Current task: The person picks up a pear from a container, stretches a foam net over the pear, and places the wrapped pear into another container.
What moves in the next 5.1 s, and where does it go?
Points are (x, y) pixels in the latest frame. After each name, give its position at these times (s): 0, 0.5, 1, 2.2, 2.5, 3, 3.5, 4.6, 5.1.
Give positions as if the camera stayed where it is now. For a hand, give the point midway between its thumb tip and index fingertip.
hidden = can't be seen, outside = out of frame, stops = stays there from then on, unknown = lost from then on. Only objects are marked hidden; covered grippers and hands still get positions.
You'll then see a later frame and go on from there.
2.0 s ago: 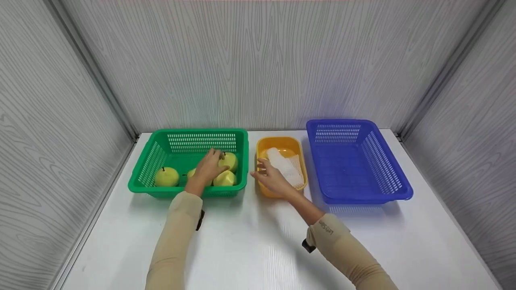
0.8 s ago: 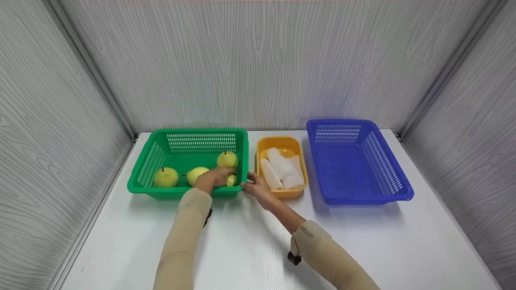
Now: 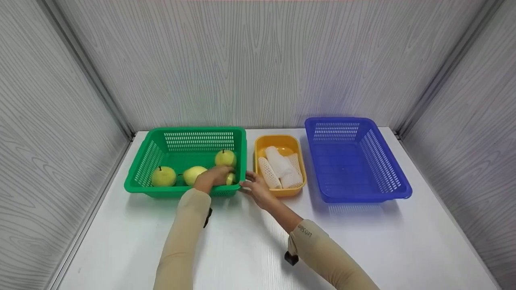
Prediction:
yellow-green pear: (227, 177) (228, 174) (228, 167) (253, 168) (261, 173) (277, 189) (279, 202) (282, 214) (282, 214)
left hand: (231, 173) (230, 169) (228, 157) (252, 157) (259, 163) (268, 183) (272, 196) (276, 209) (279, 209)
right hand: (238, 174) (238, 173) (239, 173) (256, 166) (264, 170) (279, 184) (279, 197) (281, 209) (279, 208)

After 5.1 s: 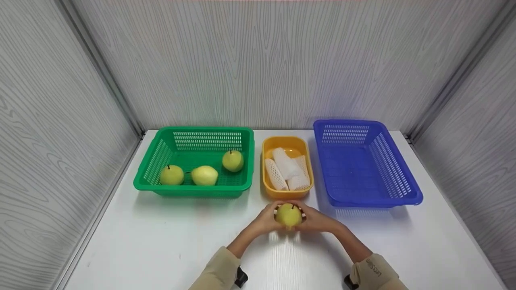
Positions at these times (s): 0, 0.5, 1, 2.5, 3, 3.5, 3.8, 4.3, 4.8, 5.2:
white foam net sleeve: (291, 169) (291, 169) (291, 169) (291, 169) (291, 168) (290, 165) (296, 163) (302, 157) (297, 164) (295, 172)
left hand: (285, 211) (284, 212) (286, 212) (265, 180) (266, 180) (266, 180) (267, 179) (267, 179) (268, 175) (266, 175)
right hand: (286, 211) (287, 213) (287, 213) (291, 174) (295, 173) (297, 165) (300, 161) (311, 156) (309, 162) (308, 170)

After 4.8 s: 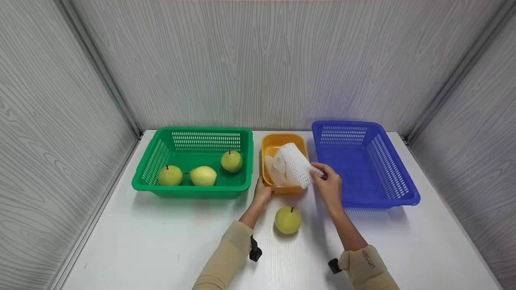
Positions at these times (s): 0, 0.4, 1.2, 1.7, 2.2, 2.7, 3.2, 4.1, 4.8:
white foam net sleeve: (296, 165) (294, 172) (290, 171) (289, 173) (284, 183) (289, 179) (292, 191) (290, 212) (293, 210)
left hand: (266, 176) (264, 175) (284, 181) (296, 187) (290, 188) (285, 186) (275, 189) (273, 204) (283, 208)
right hand: (308, 163) (307, 171) (302, 174) (300, 176) (297, 178) (297, 186) (301, 195) (300, 207) (299, 206)

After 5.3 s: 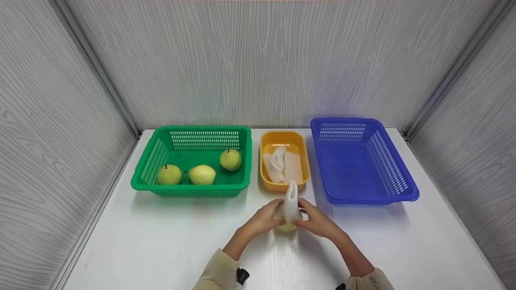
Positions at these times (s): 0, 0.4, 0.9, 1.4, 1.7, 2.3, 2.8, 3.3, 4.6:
yellow-green pear: (287, 220) (287, 220) (288, 220) (287, 220) (287, 219) (287, 219) (287, 218) (287, 215) (290, 200)
white foam net sleeve: (289, 208) (289, 210) (288, 213) (288, 213) (287, 214) (287, 215) (287, 214) (288, 211) (290, 197)
left hand: (282, 206) (280, 208) (278, 213) (281, 208) (279, 211) (279, 210) (279, 212) (279, 208) (284, 193)
right hand: (289, 206) (290, 210) (290, 213) (288, 209) (288, 211) (289, 209) (288, 211) (288, 208) (300, 190)

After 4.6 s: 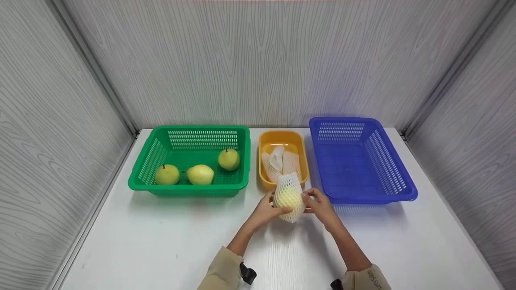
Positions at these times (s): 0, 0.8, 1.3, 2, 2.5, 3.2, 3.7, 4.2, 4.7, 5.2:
left hand: (282, 193) (278, 185) (276, 183) (281, 184) (279, 183) (281, 189) stops

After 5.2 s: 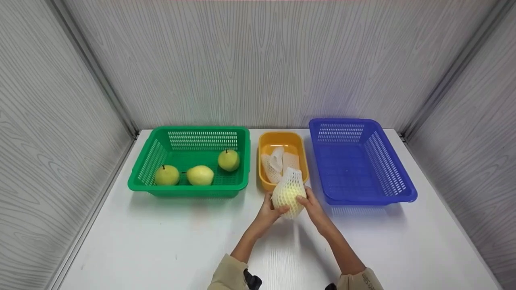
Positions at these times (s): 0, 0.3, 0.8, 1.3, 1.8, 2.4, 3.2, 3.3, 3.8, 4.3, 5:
yellow-green pear: (288, 198) (285, 196) (294, 196) (301, 192) (339, 164) (338, 176) (338, 181) stops
white foam net sleeve: (289, 194) (286, 191) (297, 191) (305, 188) (344, 162) (339, 172) (338, 177) stops
left hand: (282, 193) (279, 189) (288, 192) (297, 188) (316, 186) (326, 188) stops
right hand: (293, 186) (295, 184) (295, 188) (302, 184) (341, 158) (334, 167) unknown

